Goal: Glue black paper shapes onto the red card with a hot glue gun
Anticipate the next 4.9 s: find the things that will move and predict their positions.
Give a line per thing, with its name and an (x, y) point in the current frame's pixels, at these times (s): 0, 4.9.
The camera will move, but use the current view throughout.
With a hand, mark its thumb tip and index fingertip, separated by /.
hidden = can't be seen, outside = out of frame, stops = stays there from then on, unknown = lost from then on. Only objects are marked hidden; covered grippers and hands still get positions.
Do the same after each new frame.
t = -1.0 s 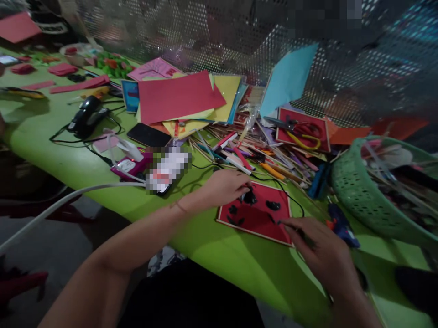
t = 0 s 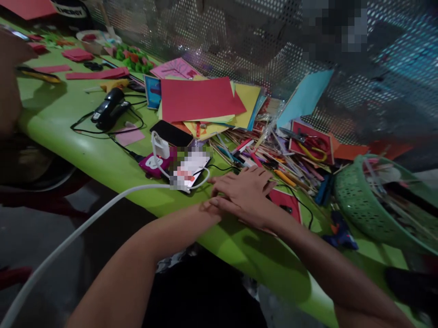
left hand: (275, 182)/(270, 178) (249, 133)/(250, 138)

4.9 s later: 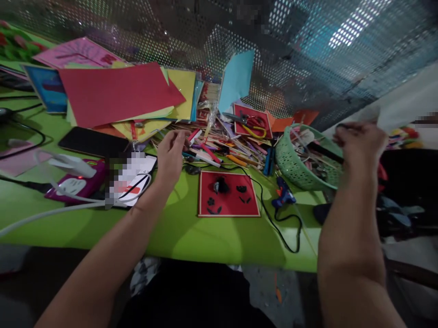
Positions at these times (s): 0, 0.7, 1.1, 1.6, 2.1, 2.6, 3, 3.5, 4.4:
black paper strip: (179, 133) (175, 129) (226, 165) (231, 172) stops
thin quilling tool: hidden hidden (237, 167) (237, 176) (238, 175) (239, 176) (239, 176) (239, 177) hidden
left hand: (183, 129)/(189, 134) (181, 128)/(187, 134) (225, 164)/(222, 170) (234, 178)/(230, 179) (232, 177)/(231, 174) (234, 179)/(229, 178) (233, 178)/(229, 174) (230, 175)/(230, 167) (236, 178)/(231, 173)

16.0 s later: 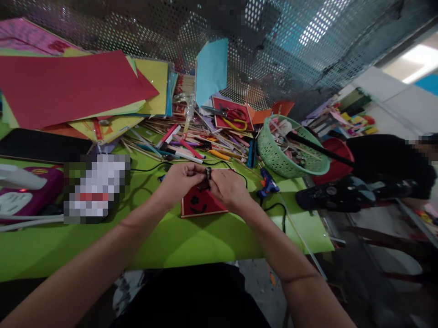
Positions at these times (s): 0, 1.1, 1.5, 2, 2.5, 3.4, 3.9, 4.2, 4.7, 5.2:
right hand: (210, 179)/(210, 183) (219, 175)/(208, 170) (209, 177)/(211, 172) (215, 178)/(213, 178) (213, 179)/(212, 181) (212, 180)/(210, 183) (210, 179)/(211, 181) (211, 180)/(211, 184) stops

